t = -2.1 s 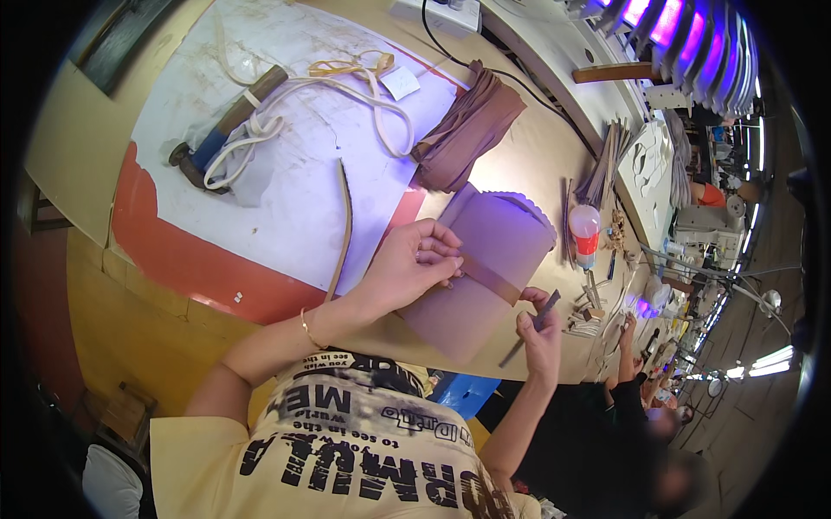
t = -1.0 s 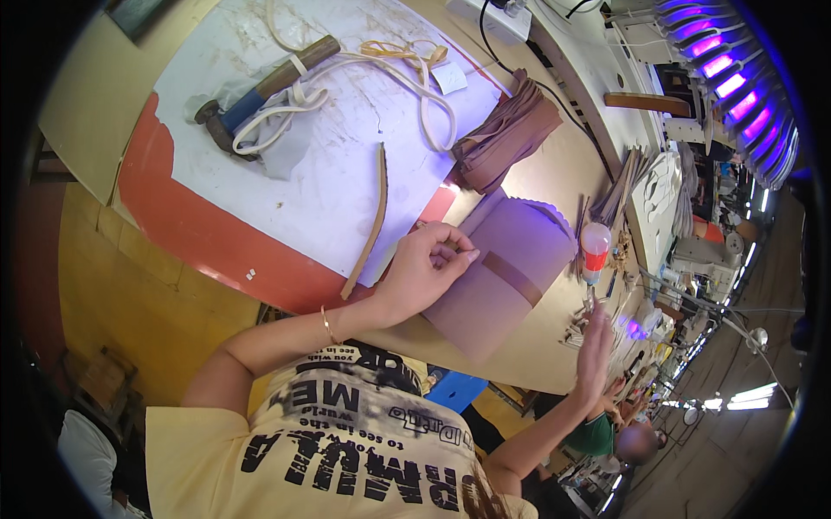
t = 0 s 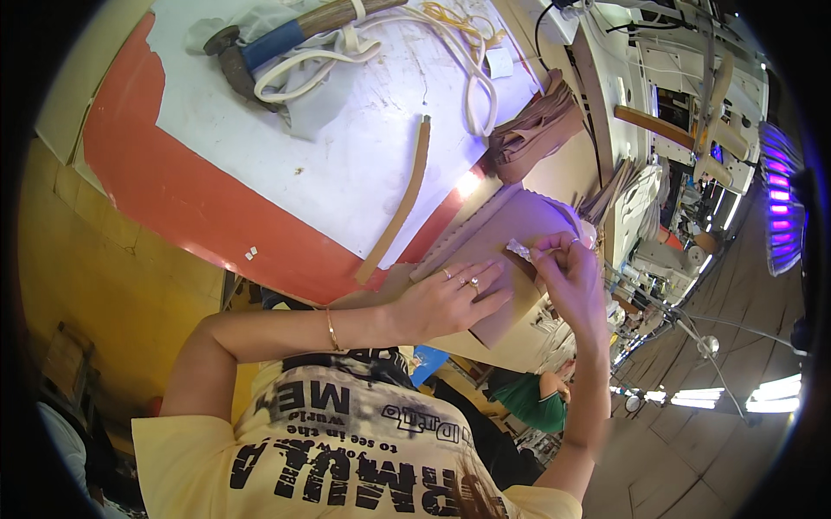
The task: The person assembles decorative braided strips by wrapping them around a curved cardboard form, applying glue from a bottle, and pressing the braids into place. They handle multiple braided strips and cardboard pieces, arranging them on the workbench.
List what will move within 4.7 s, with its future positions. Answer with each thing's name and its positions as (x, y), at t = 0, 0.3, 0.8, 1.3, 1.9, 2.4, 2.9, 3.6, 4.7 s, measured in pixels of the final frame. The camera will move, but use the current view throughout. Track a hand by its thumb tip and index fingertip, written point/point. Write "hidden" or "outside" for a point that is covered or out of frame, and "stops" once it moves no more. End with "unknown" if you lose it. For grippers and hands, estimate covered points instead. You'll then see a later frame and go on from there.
silver braided strip: (523, 253) (520, 252) (562, 251) (543, 253) (543, 244) (534, 251) (532, 253) (532, 252) (539, 254)
brown leather strip: (522, 265) (522, 265) (522, 265) (528, 261) (540, 252) hidden hidden hidden hidden
left hand: (478, 307)/(501, 286) (479, 307)/(504, 291) (496, 281)/(492, 245) (507, 248)/(507, 235) (525, 242)/(525, 196) (525, 248)/(525, 201) (522, 246)/(520, 200) (523, 247)/(519, 202) (530, 253)/(524, 192)
right hand: (537, 253)/(540, 240) (532, 253)/(539, 235) (562, 259)/(560, 249) (551, 261)/(539, 255) (551, 254)/(552, 236) (542, 261)/(558, 241) (539, 264)/(559, 244) (538, 261)/(559, 244) (551, 260)/(568, 249)

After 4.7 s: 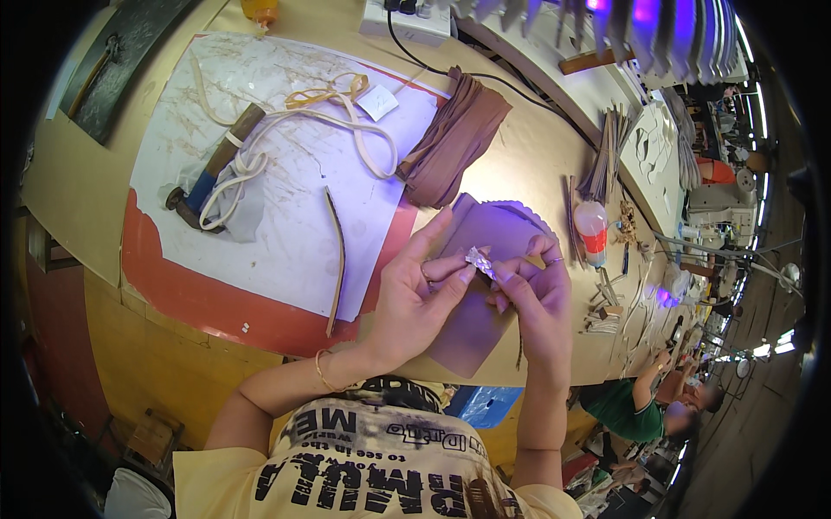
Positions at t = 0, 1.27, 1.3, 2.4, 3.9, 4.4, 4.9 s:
silver braided strip: (484, 266) (477, 268) (477, 268) (476, 264) (499, 274) (518, 288) (512, 291)
brown leather strip: hidden hidden hidden hidden (497, 279) (508, 290) (519, 286)
left hand: (467, 269)/(446, 209) (460, 270)/(442, 218) (460, 269)/(443, 218) (462, 267)/(443, 214) (444, 295)/(463, 253) (476, 385)/(470, 260) (475, 372)/(490, 298)
right hand: (501, 268)/(528, 247) (488, 278)/(516, 261) (488, 278)/(516, 260) (487, 272)/(516, 258) (503, 268)/(519, 240) (523, 296)/(541, 303) (525, 304)/(529, 308)

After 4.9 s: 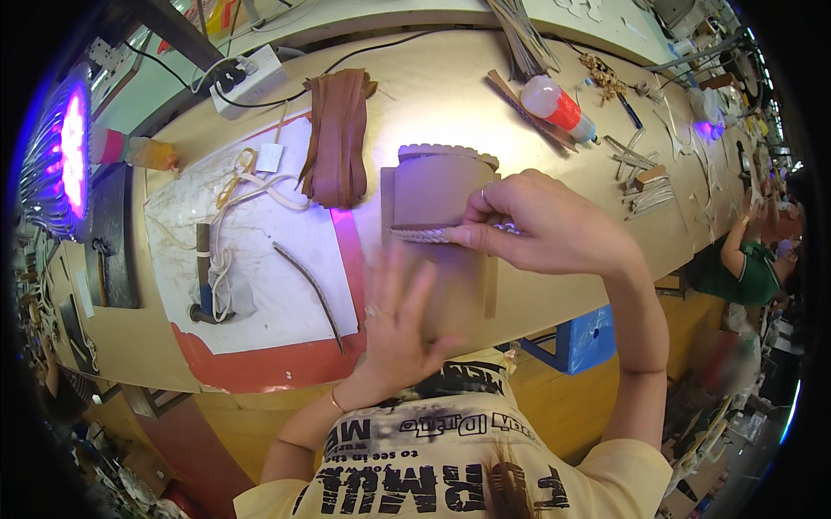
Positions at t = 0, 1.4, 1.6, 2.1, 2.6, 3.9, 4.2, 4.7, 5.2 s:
brown leather strip: (435, 228) (444, 237) (446, 241) (450, 241) (452, 244) (451, 238) (447, 239) (443, 243) (435, 237)
left hand: (474, 332)/(427, 255) (442, 300)/(398, 233) (449, 309)/(398, 232) (449, 314)/(397, 232) (447, 311)/(402, 233) (431, 306)/(387, 237) (424, 306)/(382, 237) (413, 306)/(375, 241) (478, 338)/(480, 266)
right hand: (462, 241)/(490, 238) (477, 222)/(497, 237) (480, 230)/(494, 237) (491, 234)/(498, 242) (491, 236)/(500, 239) (496, 248)/(492, 253) (487, 243)/(484, 250) stops

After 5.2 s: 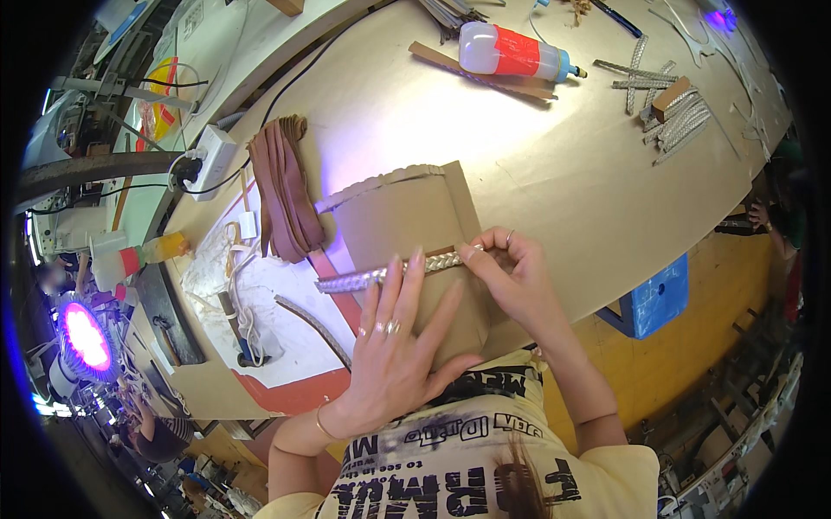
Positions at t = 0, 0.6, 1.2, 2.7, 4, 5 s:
silver braided strip: (396, 271) (396, 267) (403, 264) (400, 264) (395, 246) (375, 252)
brown leather strip: (395, 266) (396, 262) (404, 259) (400, 257) (390, 255) (379, 257)
left hand: (467, 361)/(447, 289) (495, 339)/(454, 269) (494, 324)/(450, 267) (494, 331)/(448, 264) (409, 326)/(355, 248) (452, 329)/(371, 250)
right hand: (462, 252)/(466, 260) (458, 246)/(464, 256) (471, 249)/(487, 242) (463, 245)/(473, 247) (389, 316)/(394, 231) (419, 318)/(434, 212)

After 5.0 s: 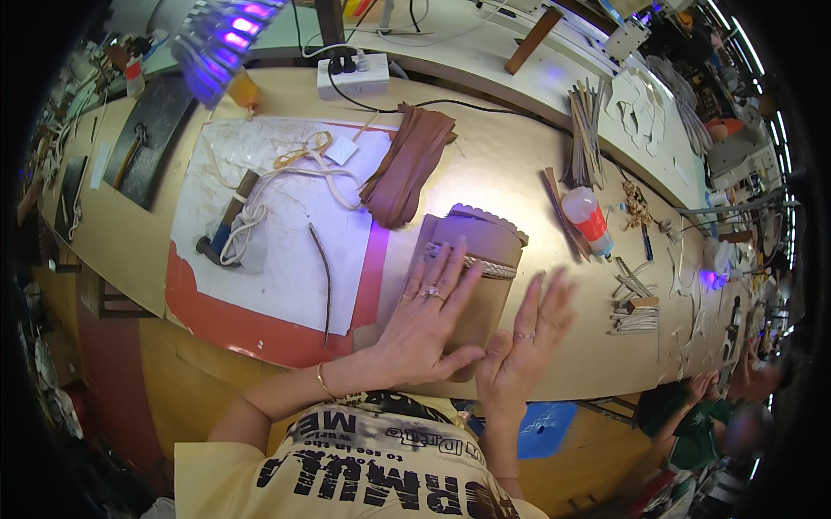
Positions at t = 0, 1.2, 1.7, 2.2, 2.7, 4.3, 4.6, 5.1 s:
silver braided strip: (473, 265) (472, 260) (411, 193) (339, 164) (351, 167) (251, 277) hidden hidden
brown leather strip: (473, 270) (477, 262) (409, 199) (338, 170) (349, 173) (255, 279) (257, 275) (259, 267)
brown strip with silver braid: (327, 279) (327, 279) (329, 199) (313, 174) (321, 174) (256, 279) (258, 275) (261, 265)
left hand: (483, 348)/(472, 261) (344, 259)/(313, 234) (340, 198)/(342, 183) (326, 185)/(333, 161) (333, 183)/(345, 166) (258, 246)/(245, 231) (325, 233)/(318, 209) (567, 412)/(590, 400)
right hand: (495, 324)/(539, 272) (498, 285)/(510, 266) (417, 254)/(424, 231) (343, 200)/(348, 190) (348, 204)/(352, 195) unknown

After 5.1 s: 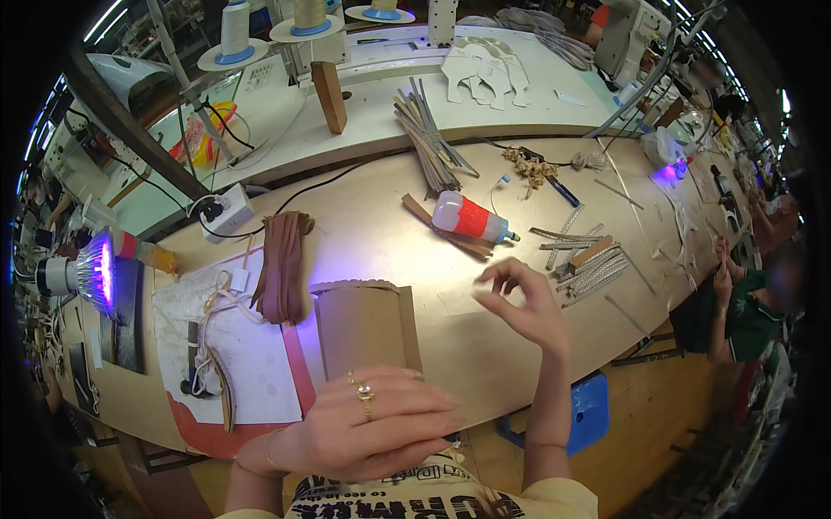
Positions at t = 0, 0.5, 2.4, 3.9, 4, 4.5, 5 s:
silver braided strip: hidden hidden (363, 341) (351, 366) (359, 370) (337, 385) (344, 401)
brown leather strip: hidden hidden (368, 342) (317, 310) (320, 307) (302, 292) (307, 277)
left hand: (439, 439)/(445, 424) (350, 384)/(354, 371) (320, 375)/(323, 352) (307, 304)/(316, 316) (311, 295)/(318, 308) (273, 252)/(291, 266) (274, 233)/(289, 249)
right hand: (478, 301)/(484, 282) (540, 259)/(558, 250) (402, 286)/(394, 266) (345, 353)/(316, 343) (348, 352)/(326, 347) (346, 392)/(332, 386) (354, 409)/(341, 406)

